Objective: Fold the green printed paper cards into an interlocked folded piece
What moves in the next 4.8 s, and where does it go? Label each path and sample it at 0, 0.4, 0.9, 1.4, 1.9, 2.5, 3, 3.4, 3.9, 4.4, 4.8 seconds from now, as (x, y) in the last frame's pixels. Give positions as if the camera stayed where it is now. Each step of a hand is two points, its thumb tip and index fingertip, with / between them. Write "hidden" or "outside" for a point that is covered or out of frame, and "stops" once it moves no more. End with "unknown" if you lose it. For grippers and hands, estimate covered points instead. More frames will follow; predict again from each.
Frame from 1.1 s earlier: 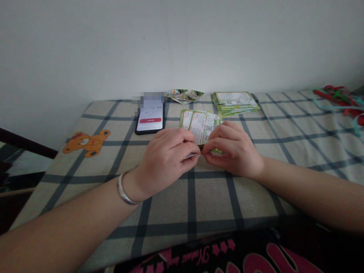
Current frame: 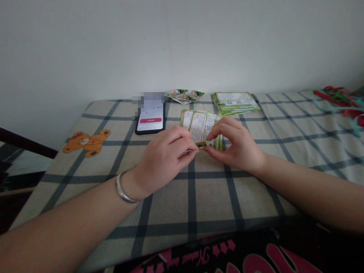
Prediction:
folded green printed paper card: (199, 146) (197, 148) (192, 139) (196, 133) (197, 137) (196, 146) (197, 148) (198, 145) (198, 144) (195, 141) (196, 141)
left hand: (194, 148)/(194, 151) (195, 151)/(193, 150) (188, 144)/(187, 133) (183, 142)/(186, 131) (187, 145)/(192, 138) (187, 147)/(195, 146) (192, 148)/(194, 148) (192, 144)/(198, 141) (191, 143)/(193, 142) (187, 142)/(192, 136) (189, 144)/(192, 139)
right hand: (206, 146)/(210, 144) (203, 149)/(203, 148) (209, 139)/(213, 142) (212, 131)/(216, 134) (209, 138)/(212, 138) (202, 149)/(201, 148) (200, 157)/(203, 152) (207, 146)/(208, 148) (207, 143)/(207, 144) (208, 139)/(210, 138) (208, 141)/(205, 141)

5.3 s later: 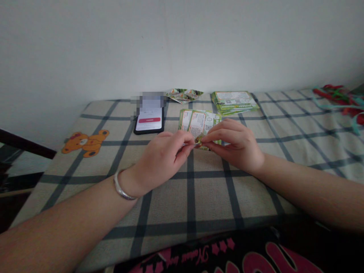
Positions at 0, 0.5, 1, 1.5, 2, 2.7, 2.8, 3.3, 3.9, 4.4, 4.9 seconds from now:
folded green printed paper card: (197, 143) (200, 144) (200, 144) (201, 146) (200, 146) (198, 147) (198, 147) (196, 148) (192, 137) (192, 141) (192, 144)
left hand: (190, 145)/(192, 146) (194, 148)/(192, 149) (195, 151)/(194, 150) (197, 152)/(195, 153) (194, 151)/(192, 153) (192, 149)/(191, 150) (192, 148)/(190, 149) (195, 150)/(191, 147) (184, 142)/(181, 131) (188, 146)/(190, 135) (191, 144)/(193, 145)
right hand: (205, 144)/(203, 144) (205, 145)/(205, 147) (204, 147)/(203, 149) (204, 149)/(204, 151) (204, 146)/(205, 148) (205, 144)/(207, 146) (206, 143)/(207, 146) (202, 148)/(203, 147) (209, 138)/(210, 138) (207, 140)/(210, 142) (203, 144)/(203, 146)

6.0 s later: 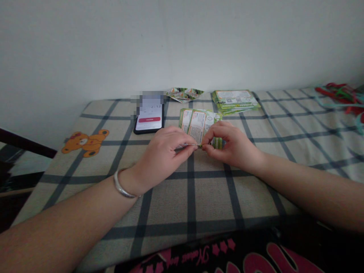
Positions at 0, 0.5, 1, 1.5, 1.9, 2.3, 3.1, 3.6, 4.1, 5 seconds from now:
folded green printed paper card: (197, 146) (199, 149) (199, 150) (195, 148) (194, 144) (193, 142) (189, 143) (192, 144) (194, 144) (196, 143)
left hand: (195, 146)/(195, 148) (197, 148)/(198, 149) (196, 148)/(197, 152) (194, 147)/(196, 150) (191, 143)/(193, 147) (194, 143)/(196, 143) (186, 140)/(191, 137) (184, 143)/(192, 134) (187, 141)/(190, 137) (189, 144)/(191, 145)
right hand: (205, 145)/(206, 148) (206, 146)/(205, 150) (206, 151)/(205, 152) (208, 147)/(206, 149) (208, 146)/(204, 146) (205, 142)/(205, 142) (208, 133)/(209, 131) (205, 146)/(201, 145) (199, 162)/(200, 148) (203, 145)/(199, 145)

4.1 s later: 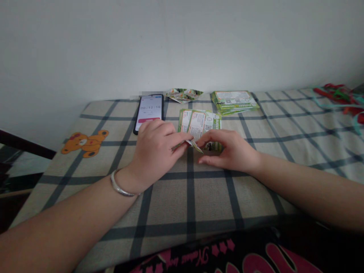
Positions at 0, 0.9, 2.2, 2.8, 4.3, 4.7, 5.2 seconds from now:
folded green printed paper card: (193, 144) (195, 143) (197, 148) (199, 152) (191, 142) (190, 134) (199, 130)
left hand: (186, 141)/(189, 138) (189, 145)/(190, 145) (195, 149)/(195, 151) (196, 151)/(195, 155) (190, 142)/(192, 143) (187, 140)/(192, 124) (191, 141)/(195, 111)
right hand: (198, 162)/(199, 148) (202, 146)/(199, 145) (204, 149)/(204, 152) (204, 154)/(204, 153) (201, 145)/(202, 145) (205, 133)/(208, 131) (206, 121)/(212, 121)

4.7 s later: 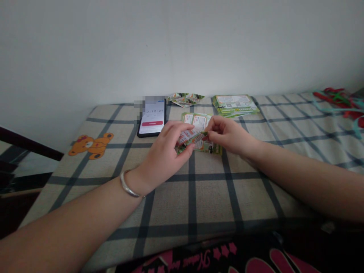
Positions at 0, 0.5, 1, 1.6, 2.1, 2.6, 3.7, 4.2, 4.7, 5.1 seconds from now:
folded green printed paper card: (192, 139) (200, 134) (199, 133) (199, 134) (197, 133) (198, 136) (198, 143) (198, 143) (196, 141) (198, 137)
left hand: (190, 144)/(194, 129) (193, 145)/(196, 117) (196, 144)/(196, 125) (198, 142)/(198, 124) (196, 140)/(197, 123) (192, 140)/(196, 126) (190, 147)/(197, 136) (192, 146)/(199, 134) (190, 143)/(190, 133) (193, 145)/(195, 129)
right hand: (206, 137)/(209, 135) (207, 126)/(213, 126) (207, 127)/(211, 124) (199, 141)/(200, 126) (202, 136)/(194, 122) (205, 135)/(198, 133) (206, 139)/(201, 140) (205, 141)/(204, 140) (206, 139)/(204, 138) (206, 136)/(212, 135)

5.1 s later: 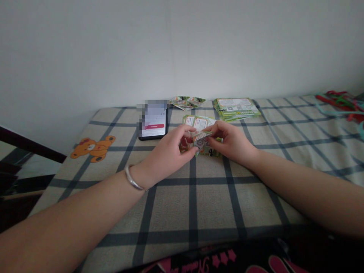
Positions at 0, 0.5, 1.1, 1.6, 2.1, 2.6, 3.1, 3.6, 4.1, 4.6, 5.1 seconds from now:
folded green printed paper card: (200, 140) (200, 140) (198, 146) (197, 146) (197, 146) (196, 146) (194, 147) (194, 148) (195, 147) (201, 147) (199, 150)
left hand: (194, 148)/(196, 132) (193, 147)/(197, 132) (189, 148)/(191, 141) (188, 146)/(185, 146) (185, 147)/(185, 147) (186, 146)/(186, 148) (183, 146)/(185, 149) (183, 147)/(182, 149) (185, 145)/(185, 146) (192, 147)/(191, 144) (190, 151)/(192, 147)
right hand: (207, 140)/(213, 139) (207, 139)/(211, 138) (207, 145)/(206, 144) (208, 143)/(208, 145) (206, 146)/(205, 148) (206, 145)/(200, 143) (205, 149)/(200, 152) (207, 151)/(198, 153) (206, 149)/(195, 146) (209, 143)/(200, 138) (207, 148)/(198, 148)

